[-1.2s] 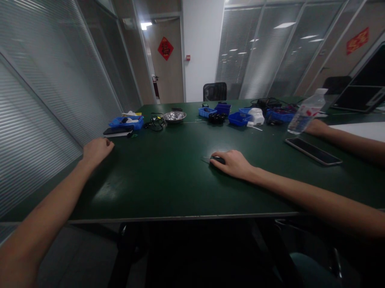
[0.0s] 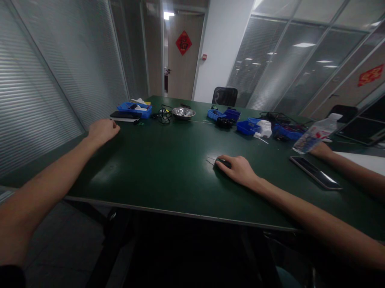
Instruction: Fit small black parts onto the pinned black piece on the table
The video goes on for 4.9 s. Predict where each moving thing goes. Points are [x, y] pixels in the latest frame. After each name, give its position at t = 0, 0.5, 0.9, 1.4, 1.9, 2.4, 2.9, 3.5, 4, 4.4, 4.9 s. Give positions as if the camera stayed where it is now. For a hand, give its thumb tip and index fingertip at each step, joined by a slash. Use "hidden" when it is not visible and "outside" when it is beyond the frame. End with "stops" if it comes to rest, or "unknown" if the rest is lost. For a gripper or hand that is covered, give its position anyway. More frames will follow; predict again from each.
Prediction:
black piece with two metal pins: [223, 163] [223, 163] [223, 163] [223, 164] [223, 165] [223, 172] stops
small black plastic part: hidden hidden hidden [179, 151] [197, 167] stops
left hand: [120, 130]/[114, 130] [118, 131]/[115, 129] [120, 131]/[116, 129] [182, 154]/[182, 152] [202, 173]/[202, 169] stops
right hand: [218, 163]/[217, 161] [218, 163]/[217, 161] [218, 163]/[217, 161] [218, 163]/[217, 161] [217, 166]/[215, 162] [217, 173]/[212, 169] stops

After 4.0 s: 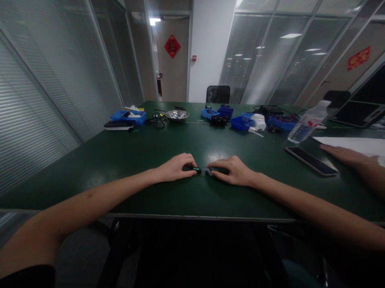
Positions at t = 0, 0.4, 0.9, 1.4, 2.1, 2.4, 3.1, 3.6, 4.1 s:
right hand: [213, 174]/[208, 169] [213, 174]/[207, 169] [213, 175]/[206, 170] [210, 175]/[204, 169] [211, 173]/[205, 168] [212, 175]/[206, 171] [212, 165]/[208, 162] stops

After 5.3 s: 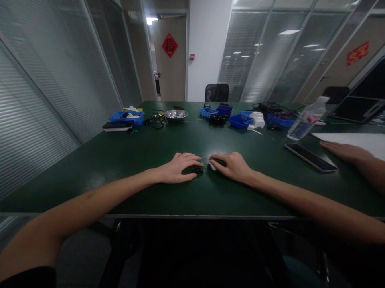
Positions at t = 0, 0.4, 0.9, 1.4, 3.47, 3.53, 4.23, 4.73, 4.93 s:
small black plastic part: [193, 169] [195, 167] [114, 140] hidden [107, 140] stops
left hand: [196, 177]/[204, 168] [192, 169]/[199, 167] [119, 142]/[118, 139] unknown

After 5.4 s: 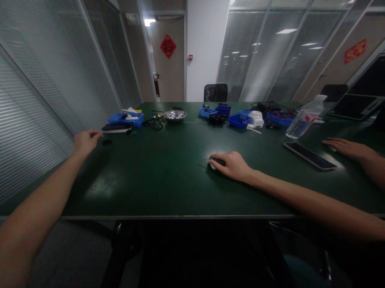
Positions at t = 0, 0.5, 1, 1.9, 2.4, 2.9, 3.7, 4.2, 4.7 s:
left hand: [102, 134]/[100, 135] [104, 138]/[100, 137] [106, 141]/[102, 140] unknown

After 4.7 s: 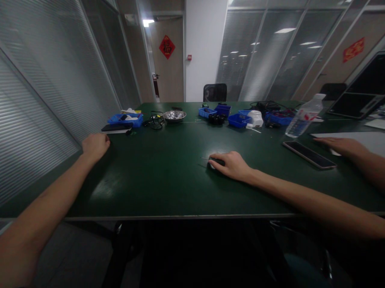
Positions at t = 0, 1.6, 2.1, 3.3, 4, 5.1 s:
black piece with two metal pins: [217, 162] [217, 162] [217, 162] [216, 162] [218, 169] [215, 171]
left hand: [110, 142]/[108, 142] [112, 143]/[108, 143] [111, 144]/[106, 142] [198, 178]/[202, 164] [195, 174]/[193, 172] [197, 175]/[195, 172]
right hand: [211, 162]/[209, 159] [211, 162]/[209, 158] [211, 162]/[209, 159] [211, 163]/[208, 159] [211, 172]/[207, 170] [210, 176]/[204, 171]

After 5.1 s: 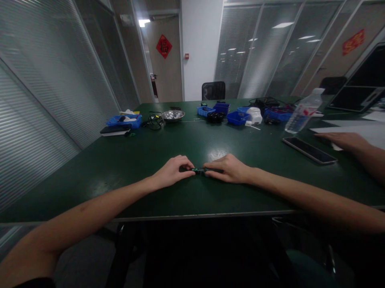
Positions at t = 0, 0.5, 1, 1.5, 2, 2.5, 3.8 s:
small black plastic part: [189, 170] [191, 169] [192, 168] [188, 164] [196, 143] [166, 145] [108, 145]
left hand: [196, 174]/[194, 172] [197, 175]/[194, 173] [198, 175]/[194, 171] [191, 168]/[190, 165] [199, 147]/[198, 143] [165, 147]/[169, 144] [110, 145]/[108, 145]
right hand: [209, 175]/[203, 171] [207, 175]/[202, 171] [205, 171]/[203, 168] [207, 166]/[206, 163] stops

